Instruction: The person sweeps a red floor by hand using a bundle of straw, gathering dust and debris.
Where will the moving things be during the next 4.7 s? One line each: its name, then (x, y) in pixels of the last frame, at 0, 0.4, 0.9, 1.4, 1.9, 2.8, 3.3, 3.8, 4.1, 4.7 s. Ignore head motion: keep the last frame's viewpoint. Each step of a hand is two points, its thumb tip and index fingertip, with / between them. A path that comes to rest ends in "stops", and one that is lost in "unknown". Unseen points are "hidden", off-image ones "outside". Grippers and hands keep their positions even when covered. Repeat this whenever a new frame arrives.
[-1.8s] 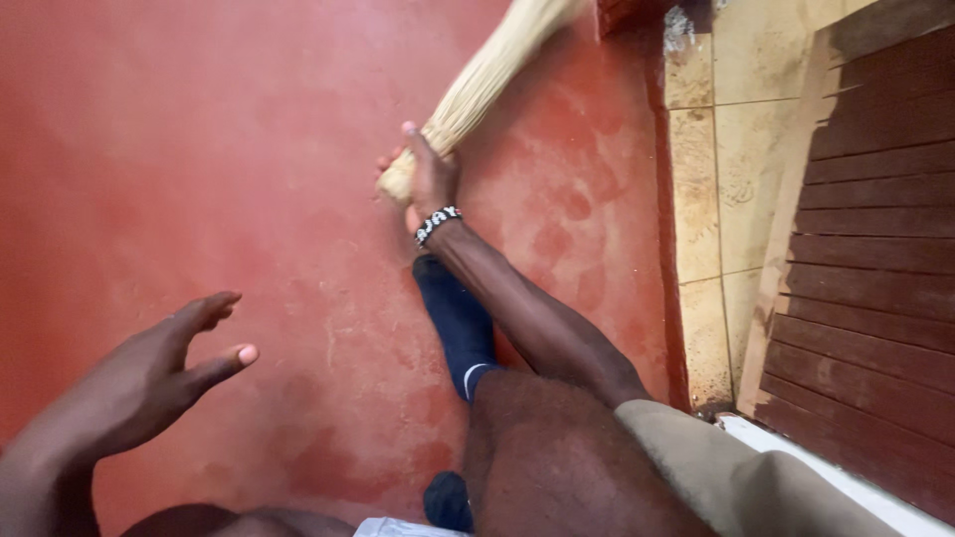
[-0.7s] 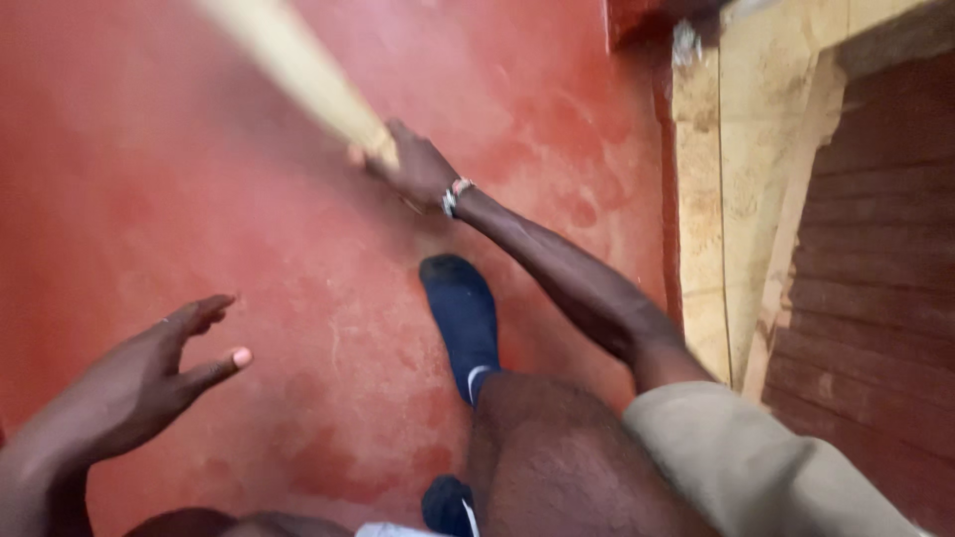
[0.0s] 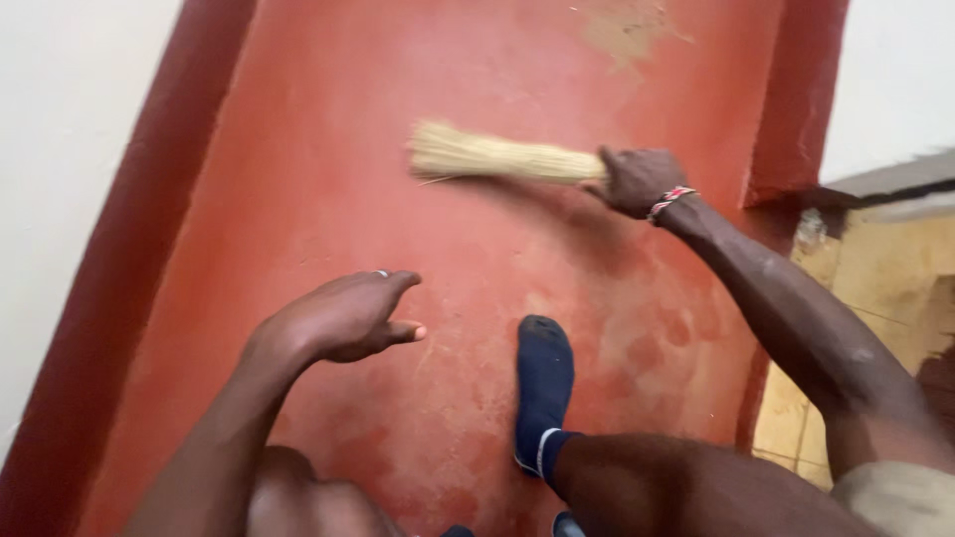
straw hand broom: (522, 160) (550, 150) (519, 204) (503, 244) (432, 274) (395, 117) (422, 98) (457, 152) (439, 139) (385, 140)
left hand: (420, 333)/(409, 277) (407, 332)/(396, 283) (399, 329)/(383, 284) (413, 372)/(398, 335) (405, 324)/(403, 293) (465, 286)/(445, 291) (413, 322)/(399, 313) (420, 261)/(407, 263) (414, 191)/(404, 204) (415, 190)/(422, 205)
right hand: (584, 182)/(609, 157) (620, 182)/(649, 158) (600, 227)/(614, 194) (584, 260)/(593, 229) (510, 269)/(510, 235) (462, 163)/(488, 134) (492, 123)/(498, 94) (522, 151)/(521, 121) (512, 155)/(516, 124) (462, 146)/(463, 111)

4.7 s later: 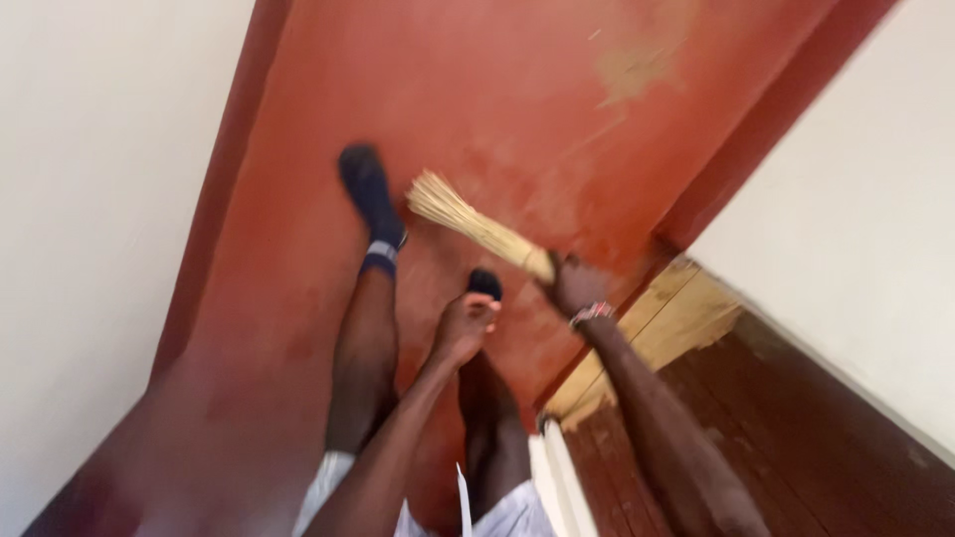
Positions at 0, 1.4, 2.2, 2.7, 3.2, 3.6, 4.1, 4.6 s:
straw hand broom: (485, 233) (535, 179) (463, 193) (454, 200) (436, 194) (471, 154) (450, 200) (454, 182)
left hand: (492, 304)/(489, 304) (466, 252)/(457, 273) (481, 263)/(442, 256) (485, 253)/(457, 249) (483, 250)/(454, 246) (479, 247)/(453, 246) (467, 245)/(445, 244) (465, 254)/(461, 258)
right hand: (536, 282)/(549, 251) (566, 242)/(591, 212) (520, 256)/(533, 223) (519, 243)/(528, 205) (500, 231)/(506, 195) (513, 216)/(535, 195) (507, 250)/(520, 226) (514, 219)/(544, 198)

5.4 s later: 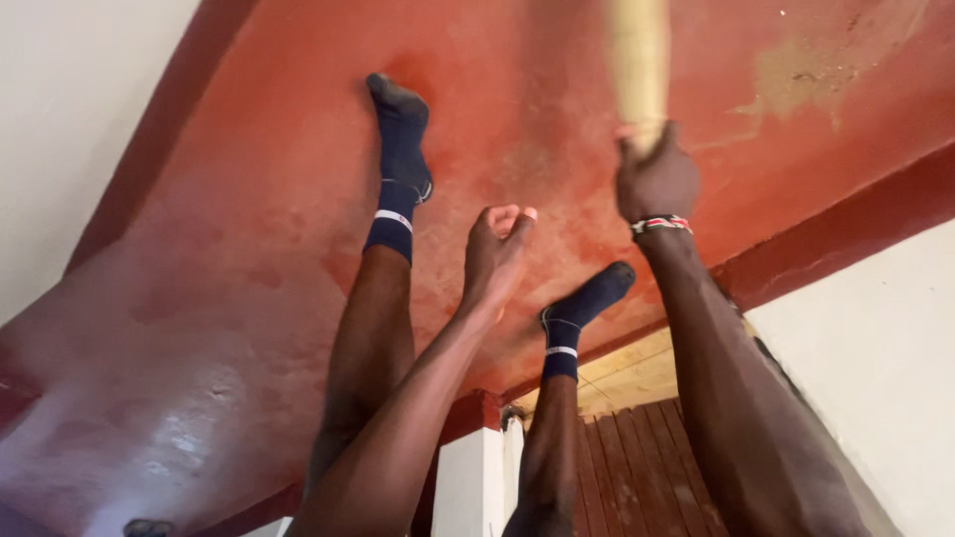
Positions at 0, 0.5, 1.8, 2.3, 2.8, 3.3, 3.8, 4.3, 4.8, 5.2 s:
straw hand broom: (640, 52) (689, 24) (507, 85) (488, 71) (589, 48) (541, 66) (539, 69) (535, 75) (580, 64) (597, 66)
left hand: (534, 213)/(519, 211) (530, 222)/(521, 223) (554, 227)/(545, 230) (546, 221)/(539, 225) (555, 217)/(545, 223) (554, 220)/(547, 225) (562, 227)/(554, 232) (559, 225)/(550, 232) (571, 223)/(559, 231) (579, 220)/(568, 227)
right hand: (622, 130)/(659, 132) (666, 50)/(713, 49) (579, 158)/(620, 144) (564, 136)/(607, 121) (613, 102)/(652, 100) (588, 144)/(626, 137) (604, 158)/(639, 143) (580, 173)/(614, 157) (594, 173)/(624, 133) (592, 173)/(636, 159)

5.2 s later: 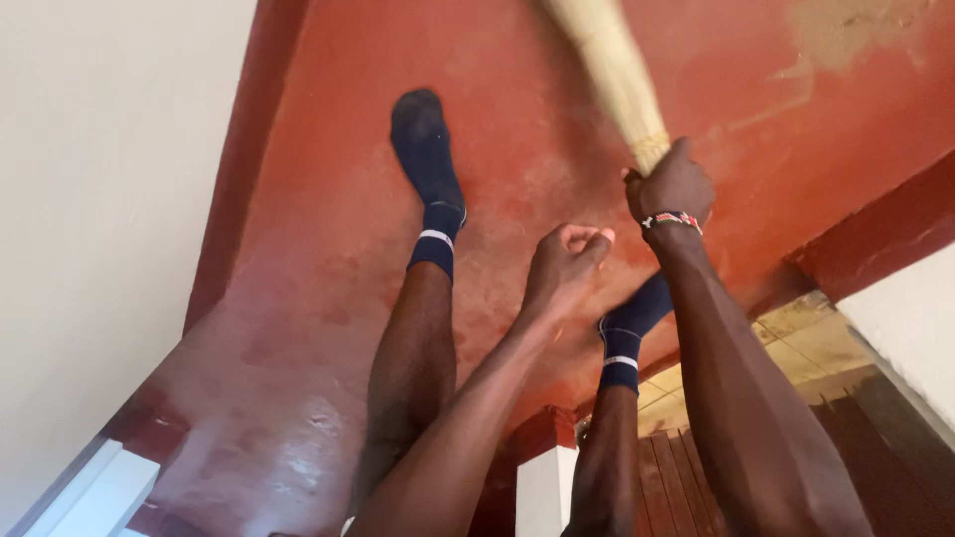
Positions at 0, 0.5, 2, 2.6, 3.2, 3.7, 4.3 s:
straw hand broom: (616, 67) (627, 50) (512, 86) (607, 25) (682, 52) (632, 56) (720, 90)
left hand: (610, 230)/(600, 237) (608, 234)/(598, 237) (615, 229)/(602, 234) (616, 233)/(602, 236) (592, 231)/(559, 224) (655, 233)/(642, 228) (625, 220)/(596, 208)
right hand: (623, 176)/(668, 155) (643, 136)/(686, 119) (605, 128)/(634, 98) (643, 86)/(663, 70) (663, 73)/(692, 62) (658, 144)/(685, 136) (699, 135)/(723, 130)

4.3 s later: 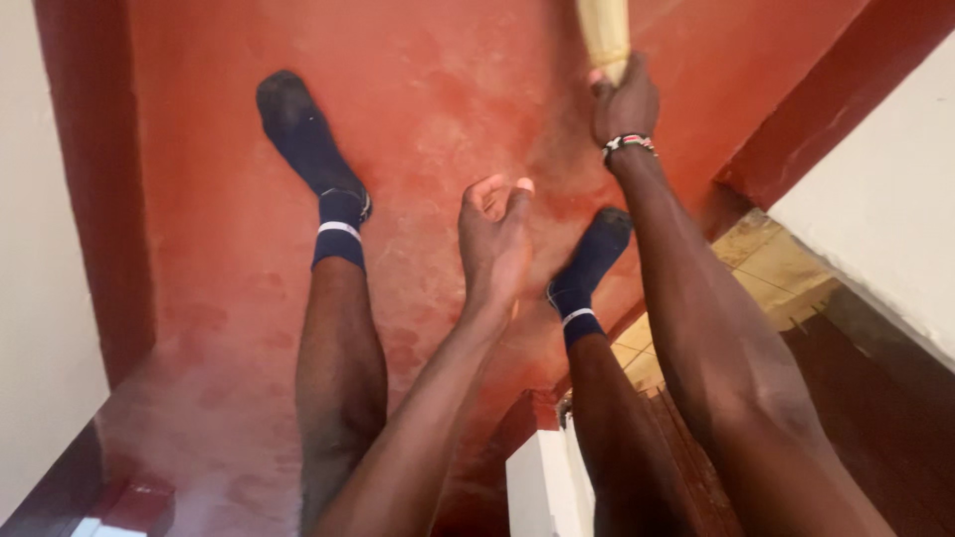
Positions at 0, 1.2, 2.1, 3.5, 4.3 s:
straw hand broom: (604, 24) (517, 16) outside outside (603, 39)
left hand: (526, 180)/(501, 174) (537, 179)/(502, 178) (503, 169)/(446, 173) (363, 173)/(369, 180) (504, 217)/(480, 215)
right hand: (596, 75)/(618, 64) (560, 98)/(579, 82) (556, 46)/(586, 61) outside/(488, 0) (604, 83)/(621, 73)

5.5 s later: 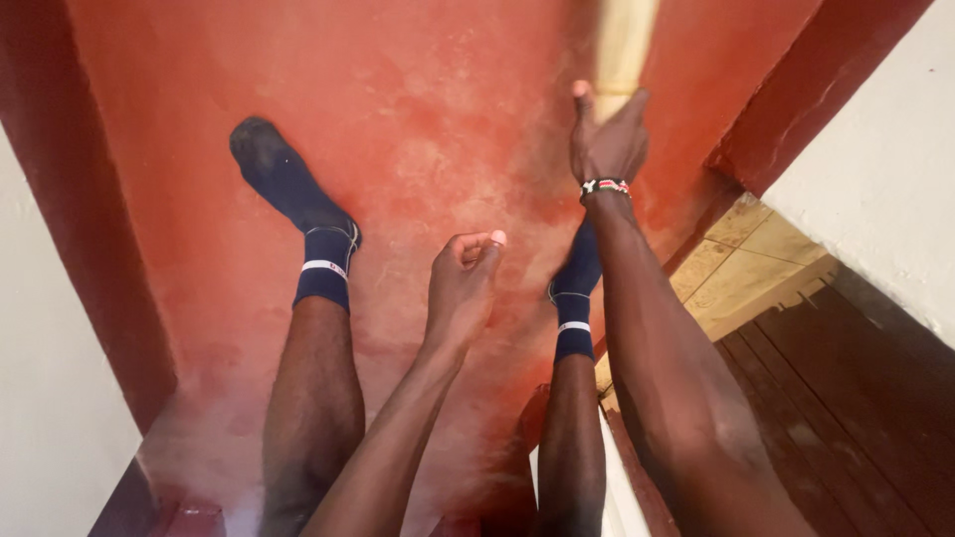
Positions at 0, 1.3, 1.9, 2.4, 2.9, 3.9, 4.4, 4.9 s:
straw hand broom: (625, 33) (522, 76) (626, 93) (578, 126) (530, 127) (519, 109) (541, 94) (626, 94)
left hand: (501, 234)/(493, 240) (496, 215)/(494, 223) (507, 215)/(504, 224) (511, 221)/(502, 228) (516, 228)/(505, 234) (522, 226)/(513, 236) stops
right hand: (576, 84)/(625, 97) (555, 170)/(592, 161) (585, 196)/(608, 201) (590, 224)/(621, 223) (563, 210)/(596, 210) (564, 196)/(597, 199) (568, 171)/(600, 176) (616, 169)/(619, 184)

